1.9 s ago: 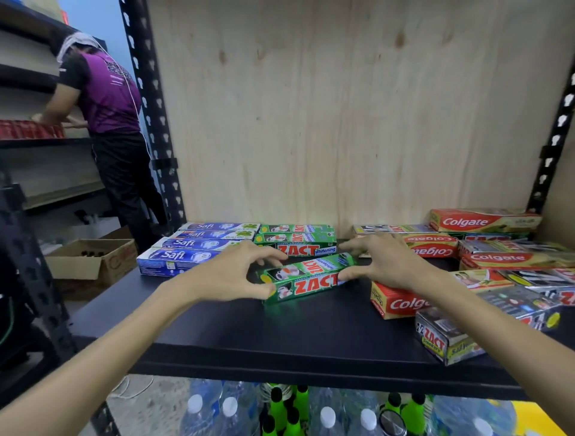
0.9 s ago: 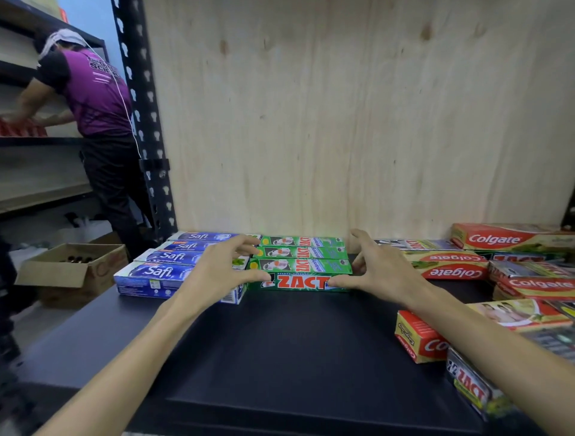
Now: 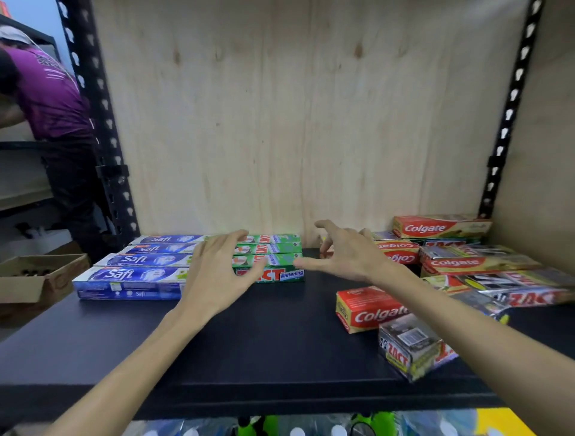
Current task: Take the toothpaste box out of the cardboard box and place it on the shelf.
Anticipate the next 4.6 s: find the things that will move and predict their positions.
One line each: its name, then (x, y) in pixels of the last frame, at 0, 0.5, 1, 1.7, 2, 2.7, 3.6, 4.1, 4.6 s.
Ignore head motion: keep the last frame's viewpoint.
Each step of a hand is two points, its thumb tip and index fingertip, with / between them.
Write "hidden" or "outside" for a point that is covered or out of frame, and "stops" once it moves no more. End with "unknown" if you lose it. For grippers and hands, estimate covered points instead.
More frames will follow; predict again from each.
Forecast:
green Zact toothpaste box: (447, 243) (447, 243) (447, 243) (447, 243) (447, 243) (445, 236) (448, 235) (452, 227) (480, 201)
red and gold Colgate toothpaste box: (442, 227) (442, 227) (451, 226) (392, 227) (370, 227) (363, 229) stops
left hand: (262, 259)/(248, 235) (370, 252)/(347, 235) (418, 231)/(397, 218) (363, 223)/(358, 226) (336, 224)/(332, 228) (433, 242)/(424, 220) (436, 238)/(423, 225) (438, 234)/(426, 222) (466, 206)/(452, 191)
right hand: (295, 258)/(315, 221) (433, 240)/(447, 221) (473, 236)/(484, 217) (428, 232)/(432, 202) (413, 235)/(414, 204) (457, 235)/(473, 216) (458, 231)/(470, 216) (463, 220)/(472, 217) (503, 190)/(512, 183)

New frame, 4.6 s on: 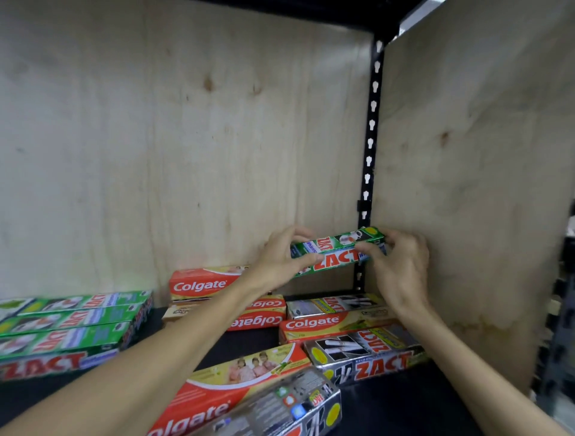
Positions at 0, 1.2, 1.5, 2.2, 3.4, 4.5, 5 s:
green Zact toothpaste box: (337, 250) outside outside hidden outside outside outside
red and gold Colgate toothpaste box: (214, 281) (214, 281) (214, 281) (214, 281) (214, 281) (221, 283) (249, 272)
left hand: (324, 256)/(315, 237) outside outside unknown
right hand: (356, 238)/(368, 230) outside/(65, 371) outside/(26, 429) outside (59, 386)/(107, 318) (244, 301)/(275, 270) (279, 273)/(292, 279)

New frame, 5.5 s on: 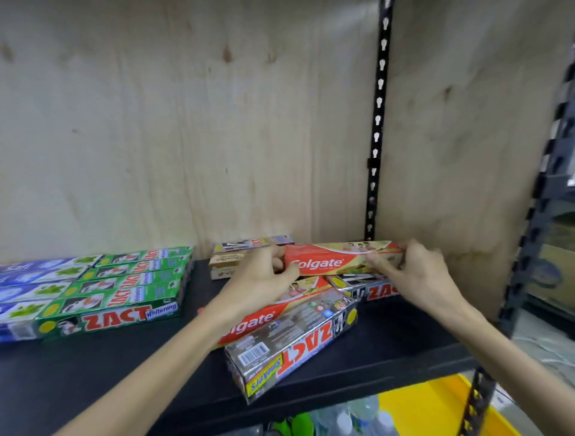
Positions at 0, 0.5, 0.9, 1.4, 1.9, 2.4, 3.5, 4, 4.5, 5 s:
red and gold Colgate toothpaste box: (341, 259) (354, 269) (349, 278) stops
red and gold Colgate toothpaste box: (238, 263) (238, 263) (238, 263) (238, 263) (253, 275) (248, 286) stops
silver Zact Smokers toothpaste box: (254, 244) (254, 244) (254, 244) (254, 244) (254, 244) (254, 244) (244, 252) (236, 253) stops
silver Zact Smokers toothpaste box: (292, 340) (292, 340) (292, 340) (292, 340) (292, 340) (292, 340) (292, 340) (292, 340) (292, 340) (276, 352)
left hand: (296, 265)/(297, 256) (290, 279)/(288, 262) (214, 248)/(207, 246) (225, 250)/(218, 241) (227, 278)/(223, 260) (215, 287)/(216, 274) (211, 260)/(210, 244) (204, 252)/(204, 240) (244, 343)/(250, 322) (222, 418)/(228, 347)
right hand: (366, 252)/(392, 259) (383, 268)/(417, 269) (312, 231)/(331, 223) (271, 240)/(277, 223) (277, 262)/(282, 243) (277, 274)/(276, 261) (271, 248)/(269, 232) (267, 237)/(271, 219) (303, 316)/(304, 300) (319, 391)/(322, 328)

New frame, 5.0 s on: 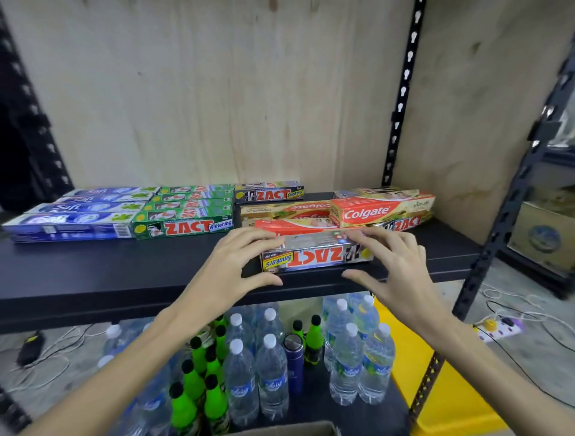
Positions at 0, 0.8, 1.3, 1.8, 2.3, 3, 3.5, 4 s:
red and gold Colgate toothpaste box: (301, 227) (301, 227) (301, 227) (301, 227) (301, 227) (301, 227) (301, 227) (312, 231)
silver Zact Smokers toothpaste box: (314, 251) (208, 259) (210, 249) (205, 256) (243, 188) (273, 202) stops
left hand: (282, 280)/(283, 241) (151, 250)/(159, 245) (154, 226)/(165, 233) (159, 267)/(162, 230) (210, 189)/(208, 168) (252, 200)/(248, 188) (253, 197)/(247, 185) (280, 225)/(278, 194)
right hand: (347, 273)/(351, 234) (248, 253)/(247, 233) (236, 255)/(238, 225) (234, 263)/(239, 231) (273, 190)/(275, 165) (296, 202)/(296, 187) (294, 188)/(300, 175) (313, 213)/(303, 181)

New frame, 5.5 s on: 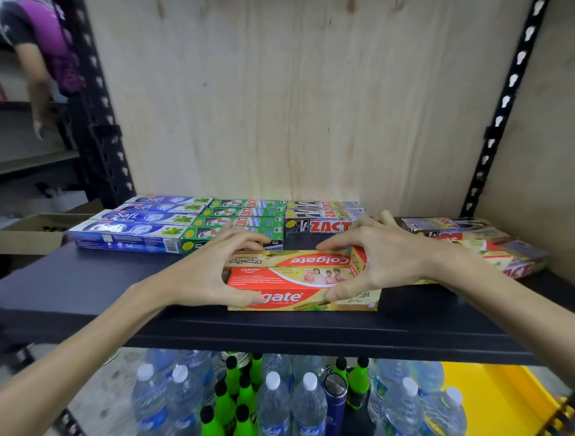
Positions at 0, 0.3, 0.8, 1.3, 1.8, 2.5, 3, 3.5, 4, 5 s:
red and gold Colgate toothpaste box: (395, 265) (349, 269) (360, 276) stops
red and gold Colgate toothpaste box: (292, 260) (256, 263) (222, 261) (234, 260) stops
red and gold Colgate toothpaste box: (303, 288) (265, 292) (230, 291) stops
silver Zact Smokers toothpaste box: (445, 226) (445, 226) (445, 226) (445, 226) (445, 226) (431, 228) (360, 237) (366, 245) (370, 243) (357, 202)
left hand: (263, 301)/(271, 242) (222, 303)/(235, 241) (182, 300)/(201, 241) (264, 237)/(268, 200) (394, 210)/(382, 193) (408, 232)/(406, 205) (328, 235)/(331, 212) (328, 236)/(326, 216) (335, 240)/(339, 215) (364, 175)/(362, 172)
right hand: (327, 294)/(316, 244) (280, 297)/(281, 244) (241, 296)/(247, 241) (291, 250)/(297, 218) (444, 205)/(440, 191) (451, 217)/(456, 202) (387, 225)/(390, 209) (401, 245)/(399, 231) (400, 252)/(401, 234) (368, 214)/(367, 204)

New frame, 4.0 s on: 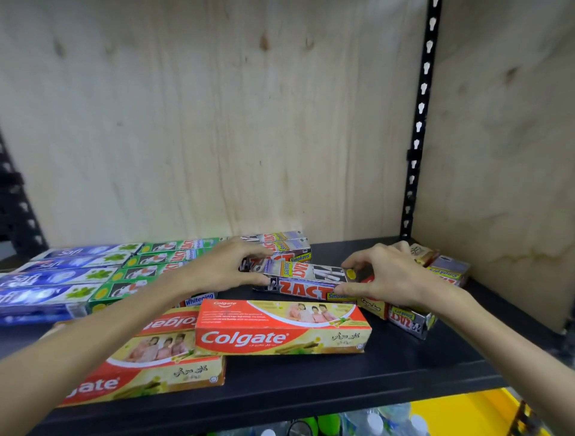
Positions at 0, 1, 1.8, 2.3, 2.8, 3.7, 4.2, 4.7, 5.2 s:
silver Zact Smokers toothpaste box: (304, 280) (282, 239) (298, 283) (287, 275) (280, 271) (265, 268) (283, 276) stops
silver Zact Smokers toothpaste box: (429, 295) (429, 295) (429, 295) (429, 295) (429, 295) (429, 295) (429, 295) (437, 302) (442, 296)
left hand: (271, 279)/(276, 250) (291, 208)/(291, 203) (257, 281)/(262, 259) (250, 264)/(256, 264) (258, 284)/(257, 259) (245, 279)/(237, 255) (337, 254)/(328, 242) (450, 327)/(412, 283) (438, 316)/(415, 272)
right hand: (334, 286)/(339, 263) (296, 250)/(301, 236) (311, 257)/(307, 264) (310, 254)/(309, 253) (305, 280)/(302, 239) (291, 266)/(298, 237) (427, 261)/(412, 246) (457, 309)/(450, 263) (448, 305)/(446, 240)

